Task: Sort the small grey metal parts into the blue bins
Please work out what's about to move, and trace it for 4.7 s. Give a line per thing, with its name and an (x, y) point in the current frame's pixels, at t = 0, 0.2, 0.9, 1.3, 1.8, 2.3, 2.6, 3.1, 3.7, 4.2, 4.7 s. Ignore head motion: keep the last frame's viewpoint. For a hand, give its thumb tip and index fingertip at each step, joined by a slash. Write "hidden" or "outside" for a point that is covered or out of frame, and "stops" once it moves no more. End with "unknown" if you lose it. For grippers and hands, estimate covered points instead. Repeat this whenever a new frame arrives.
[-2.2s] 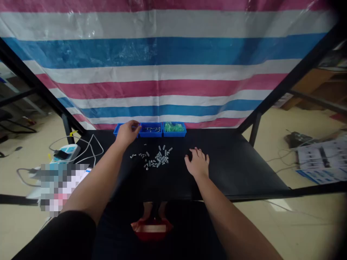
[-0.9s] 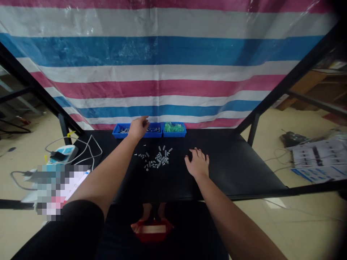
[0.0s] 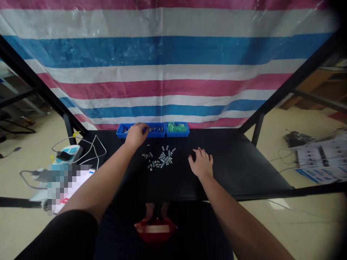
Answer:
small grey metal screw: (148, 145) (148, 145) (148, 145) (147, 145) (149, 132) hidden hidden hidden hidden hidden hidden
left hand: (147, 130)/(149, 128) (148, 132)/(151, 127) (142, 145)/(144, 144) (144, 147)/(147, 144) (148, 133)/(149, 132) (144, 149)/(146, 147) (143, 158)/(147, 155) (149, 150)/(148, 149) (150, 134)/(149, 132) (151, 156)/(153, 154) (141, 121)/(139, 120)
right hand: (192, 156)/(193, 150) (192, 156)/(193, 150) (184, 160)/(181, 152) (179, 158)/(179, 152) stops

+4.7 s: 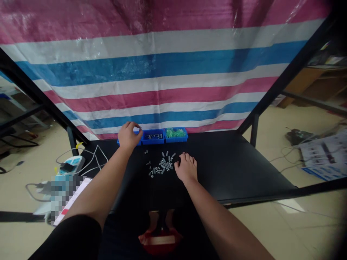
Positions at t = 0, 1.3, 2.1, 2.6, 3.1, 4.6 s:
small grey metal screw: (146, 152) (146, 152) hidden hidden hidden (149, 159)
left hand: (140, 129)/(139, 128) (148, 130)/(148, 129) (148, 137)/(149, 136) (146, 136)/(146, 135) (147, 165)/(151, 163) (147, 160)/(147, 160)

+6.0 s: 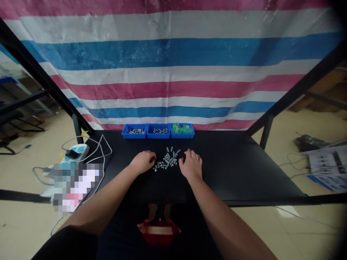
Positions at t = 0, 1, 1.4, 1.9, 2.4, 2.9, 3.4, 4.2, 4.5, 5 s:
left hand: (153, 161)/(155, 161) (153, 170)/(157, 165) (152, 151)/(153, 149) (154, 140)/(156, 137) (156, 152)/(158, 152) (155, 130)/(157, 128) (157, 172)/(156, 171) (160, 147)/(161, 146) (162, 161)/(165, 162) (158, 132)/(159, 131)

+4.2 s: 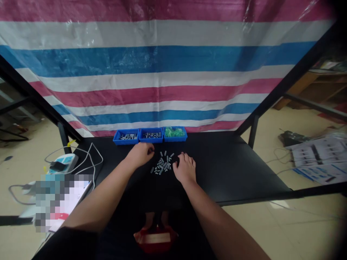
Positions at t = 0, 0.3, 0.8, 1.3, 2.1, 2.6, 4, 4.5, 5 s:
left hand: (153, 153)/(155, 151) (156, 167)/(159, 168) (150, 138)/(151, 137) (155, 169)/(158, 167) (151, 141)/(152, 139) (154, 169)/(156, 164) (160, 173)/(163, 172) (156, 147)/(157, 148) (162, 168)/(164, 165)

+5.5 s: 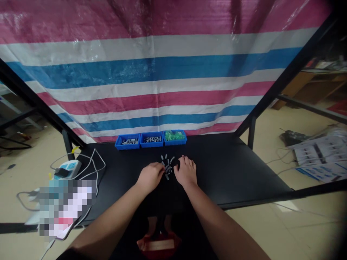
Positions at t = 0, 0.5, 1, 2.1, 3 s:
left hand: (163, 170)/(164, 171) (153, 142)/(154, 139) (161, 164)/(162, 164) (131, 173)/(136, 173) outside
right hand: (179, 165)/(179, 160) (179, 165)/(179, 160) (178, 165)/(178, 160) (174, 167)/(171, 161) (170, 168)/(167, 166)

